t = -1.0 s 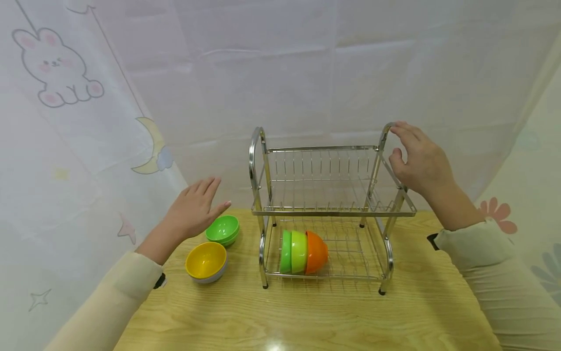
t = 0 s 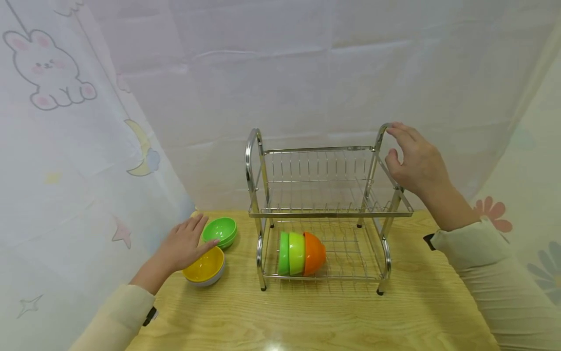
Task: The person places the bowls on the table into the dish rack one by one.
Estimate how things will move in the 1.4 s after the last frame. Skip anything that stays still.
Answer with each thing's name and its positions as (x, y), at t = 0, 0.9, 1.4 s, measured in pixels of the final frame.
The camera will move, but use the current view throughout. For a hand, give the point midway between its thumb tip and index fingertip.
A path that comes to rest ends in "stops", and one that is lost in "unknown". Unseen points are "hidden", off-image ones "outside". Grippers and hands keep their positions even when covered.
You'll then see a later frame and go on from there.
left hand: (217, 230) (212, 252) (213, 264)

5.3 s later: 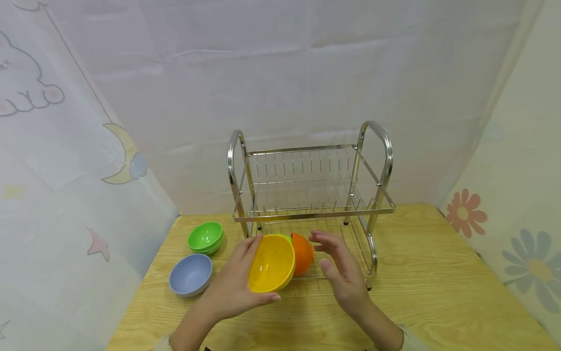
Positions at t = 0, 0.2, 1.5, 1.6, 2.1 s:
yellow bowl: (272, 263) (279, 263) (310, 263) (311, 262) (329, 248)
left hand: (278, 264) (285, 264) (313, 263) (311, 261) (276, 241)
right hand: (324, 250) (318, 250) (321, 243) (322, 242) (334, 231)

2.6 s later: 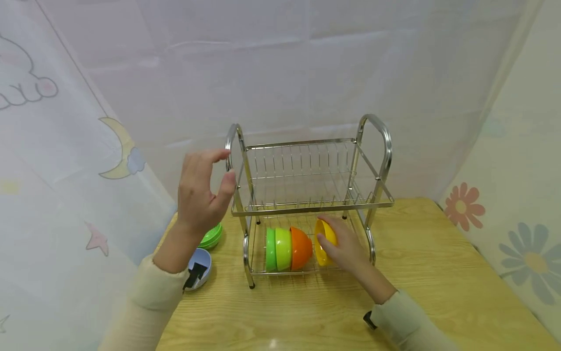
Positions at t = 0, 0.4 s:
left hand: (236, 162) (247, 134)
right hand: (323, 227) (313, 231)

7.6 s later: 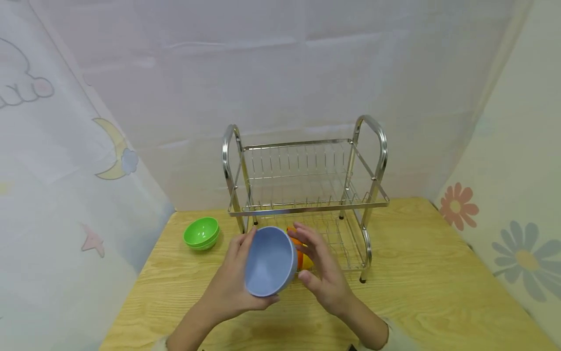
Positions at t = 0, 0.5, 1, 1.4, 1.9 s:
light blue bowl: (270, 261) (301, 256) (310, 255) (325, 249) (338, 241)
left hand: (273, 263) (303, 259) (311, 259) (302, 245) (266, 199)
right hand: (303, 248) (309, 241) (317, 244) (328, 239) (339, 231)

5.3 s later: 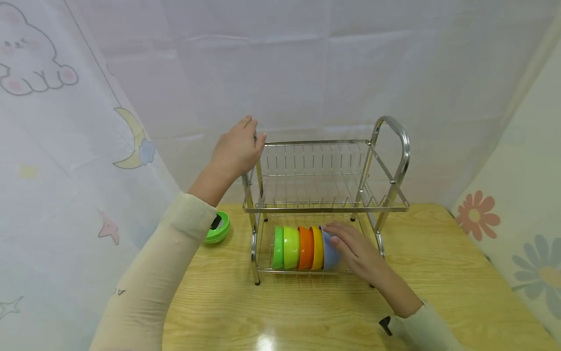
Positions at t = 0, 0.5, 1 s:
right hand: (334, 234) (361, 243) (388, 222)

